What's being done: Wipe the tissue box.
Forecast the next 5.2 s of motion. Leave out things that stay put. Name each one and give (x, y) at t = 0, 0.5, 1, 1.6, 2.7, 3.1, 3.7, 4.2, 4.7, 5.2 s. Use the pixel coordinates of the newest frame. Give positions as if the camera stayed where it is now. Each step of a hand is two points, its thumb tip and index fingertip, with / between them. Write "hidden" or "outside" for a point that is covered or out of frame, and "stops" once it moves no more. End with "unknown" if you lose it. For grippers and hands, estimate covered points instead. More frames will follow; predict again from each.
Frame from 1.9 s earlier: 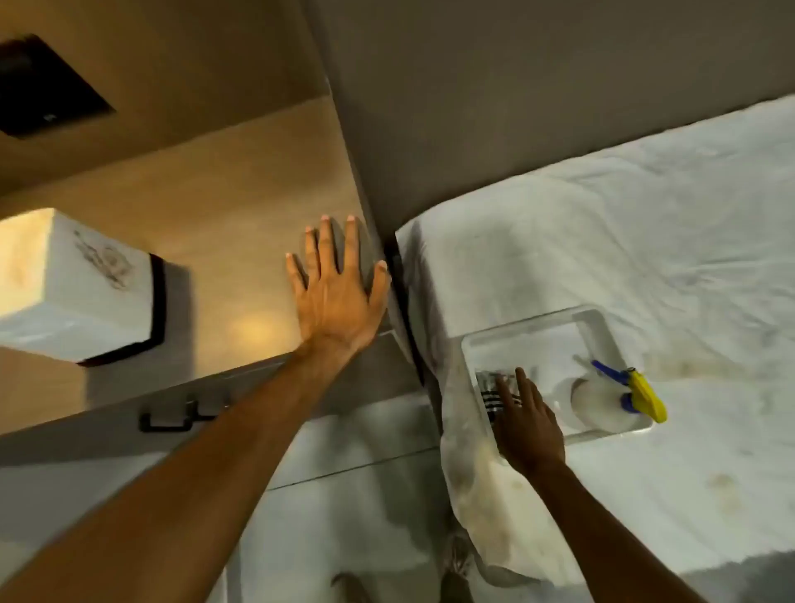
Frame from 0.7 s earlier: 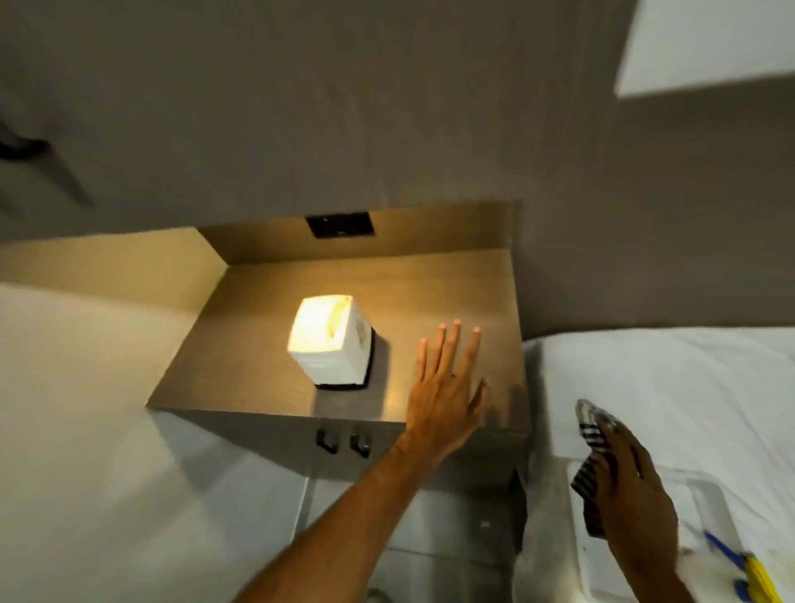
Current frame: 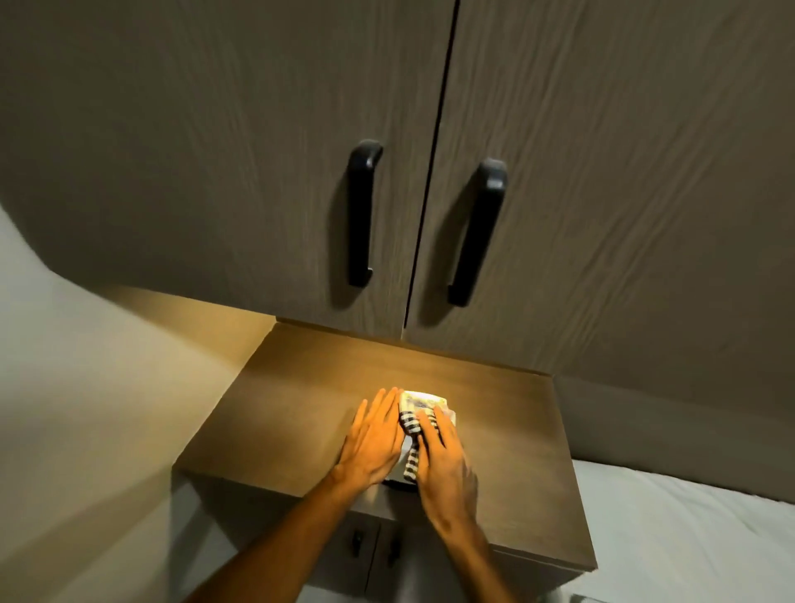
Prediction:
black and white checkered rag: (420, 425) (431, 402) (433, 401) (436, 416) (429, 401) (431, 409) (437, 397) (443, 398) (447, 407) (457, 409)
right hand: (419, 441)/(428, 412) (420, 426)/(441, 390) (437, 427)/(439, 395) (428, 460)/(432, 412) (411, 430)/(415, 399) (413, 447)/(414, 407) (437, 394)/(429, 402) (435, 401)/(442, 406) (427, 443)/(441, 405) (459, 439)/(459, 402)

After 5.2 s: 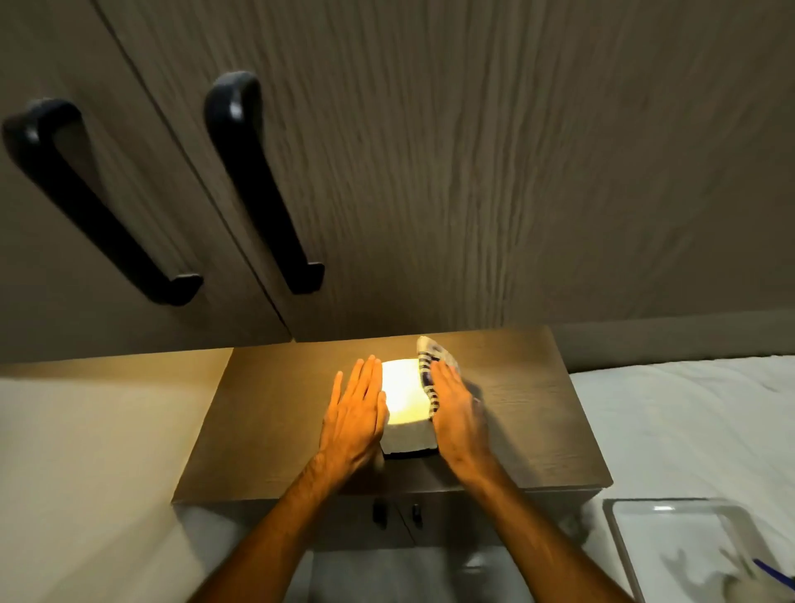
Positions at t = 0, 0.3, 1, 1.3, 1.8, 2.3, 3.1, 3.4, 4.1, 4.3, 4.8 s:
black and white checkered rag: (432, 369) (485, 415) (441, 402) (432, 371) (433, 372) (434, 375) (440, 400) (436, 382) (439, 401) (433, 371) (436, 378)
left hand: (389, 394)/(376, 361) (410, 380)/(399, 356) (412, 372)/(406, 363) (415, 369)/(405, 360) (413, 368)/(405, 358) (416, 369)/(405, 356) stops
right hand: (441, 400)/(433, 362) (485, 402)/(479, 402) (446, 407)/(442, 396) (439, 379)/(432, 373) (440, 381)/(435, 368) (442, 388)/(435, 376) (442, 413)/(441, 395) (442, 388)/(431, 388) (443, 412)/(441, 396) (438, 380)/(432, 375) (444, 394)/(438, 382)

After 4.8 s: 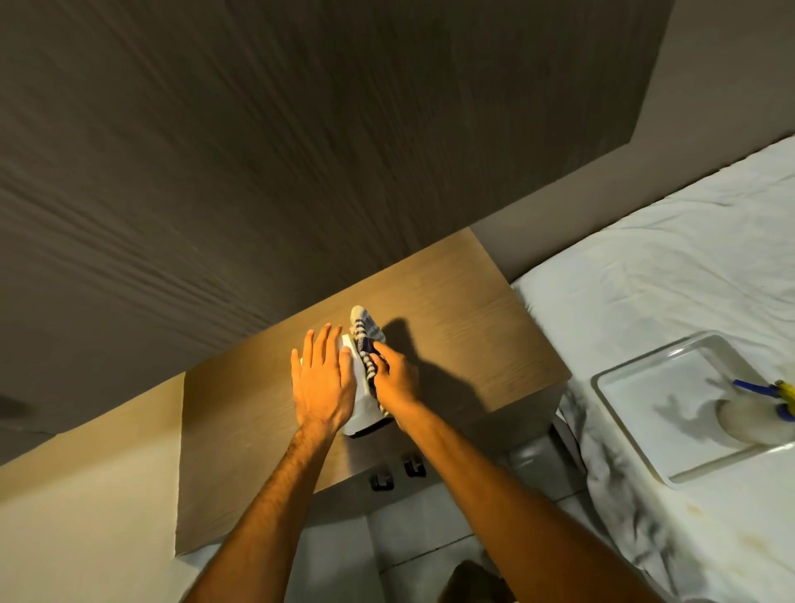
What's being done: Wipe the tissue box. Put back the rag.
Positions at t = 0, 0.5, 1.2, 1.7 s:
black and white checkered rag: (365, 346) (493, 420) (651, 417) (649, 414)
left hand: (343, 348)/(332, 329) (405, 363)/(393, 330) (533, 332)/(502, 306) (528, 324)/(497, 300)
right hand: (377, 359)/(371, 348) (499, 421)/(491, 403) (650, 431)/(644, 412) (653, 449)/(648, 420)

